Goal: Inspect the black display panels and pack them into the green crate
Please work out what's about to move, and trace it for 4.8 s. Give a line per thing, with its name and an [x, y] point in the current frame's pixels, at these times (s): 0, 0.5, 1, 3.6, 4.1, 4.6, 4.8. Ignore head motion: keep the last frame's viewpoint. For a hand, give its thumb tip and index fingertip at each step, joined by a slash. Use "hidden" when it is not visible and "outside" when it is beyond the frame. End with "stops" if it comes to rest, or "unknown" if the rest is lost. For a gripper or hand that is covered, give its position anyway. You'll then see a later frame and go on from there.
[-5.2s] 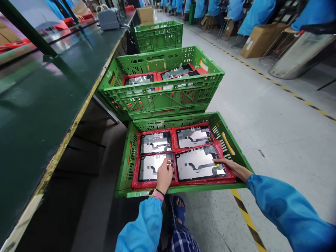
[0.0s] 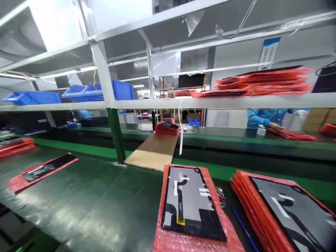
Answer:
black display panel with protective film: [190, 200] [193, 202] [191, 201] [188, 205] [188, 205] [187, 209] [187, 210]
blue pen: [244, 228] [244, 228] [244, 228] [244, 228] [246, 228] [227, 188] [219, 181]

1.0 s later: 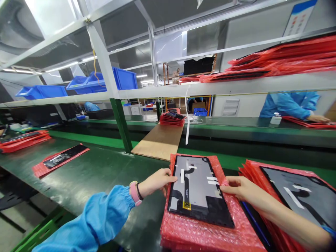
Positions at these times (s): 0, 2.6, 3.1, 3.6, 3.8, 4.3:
black display panel with protective film: [197, 188] [193, 191] [193, 191] [192, 194] [193, 195] [201, 196]
blue pen: [256, 225] [256, 225] [254, 215] [236, 178] [228, 170] [223, 175]

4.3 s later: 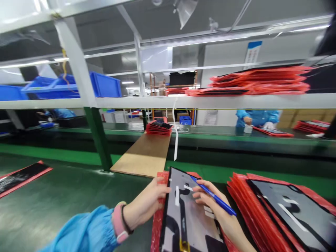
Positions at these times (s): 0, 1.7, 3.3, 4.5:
black display panel with protective film: [190, 214] [195, 196] [190, 199] [175, 181]
blue pen: [214, 197] [285, 224] [293, 243] [274, 216]
left hand: [176, 190]/[174, 181] [172, 171]/[166, 154] [174, 175]/[170, 157] [164, 174]/[158, 158]
right hand: [200, 190]/[197, 182] [283, 200]/[248, 195] [222, 193]/[230, 216] [229, 181]/[229, 184]

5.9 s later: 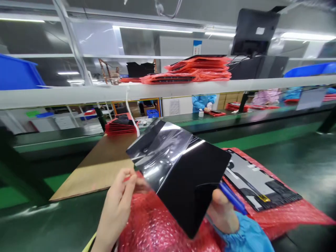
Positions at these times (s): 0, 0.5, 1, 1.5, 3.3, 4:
black display panel with protective film: [181, 172] [141, 165] [146, 164] [144, 167] [140, 191] [132, 204]
blue pen: hidden [200, 195] [205, 200] [212, 207] hidden [183, 187]
left hand: [138, 177]/[137, 180] [81, 188]/[84, 183] [78, 188]/[82, 183] [78, 180]/[81, 176] [70, 185]/[74, 191] [27, 227]/[59, 211]

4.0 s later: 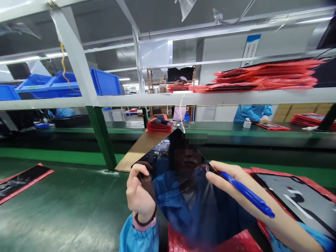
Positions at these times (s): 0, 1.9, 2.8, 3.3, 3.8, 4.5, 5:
black display panel with protective film: hidden hidden hidden [207, 213] [211, 213] [205, 214] [218, 218]
blue pen: [246, 193] [267, 165] [264, 166] [263, 166] [268, 172] [217, 179] [232, 189]
red bubble wrap sleeve: [226, 244] [226, 244] [226, 244] [226, 244] [226, 244] [226, 244] [216, 230]
left hand: [136, 178]/[147, 176] [201, 197]/[160, 163] [162, 161]/[172, 155] [167, 151]/[169, 147] [170, 152]/[171, 147] [172, 196]/[170, 191] [186, 191]/[176, 194]
right hand: [204, 174]/[207, 184] [240, 163]/[254, 165] unknown

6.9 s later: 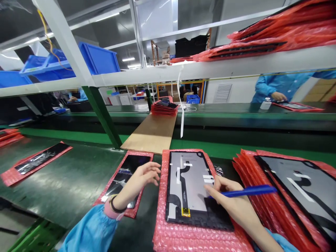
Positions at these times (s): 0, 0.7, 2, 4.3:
black display panel with protective film: [193, 187] [194, 189] [191, 162] [224, 157]
blue pen: [244, 192] [239, 185] [270, 187] hidden
left hand: [158, 171]/[159, 166] [170, 166]/[168, 162] [175, 144]/[176, 137] [164, 138]/[165, 137]
right hand: [206, 184]/[220, 197] [206, 180]/[219, 194] [225, 162]/[213, 158] unknown

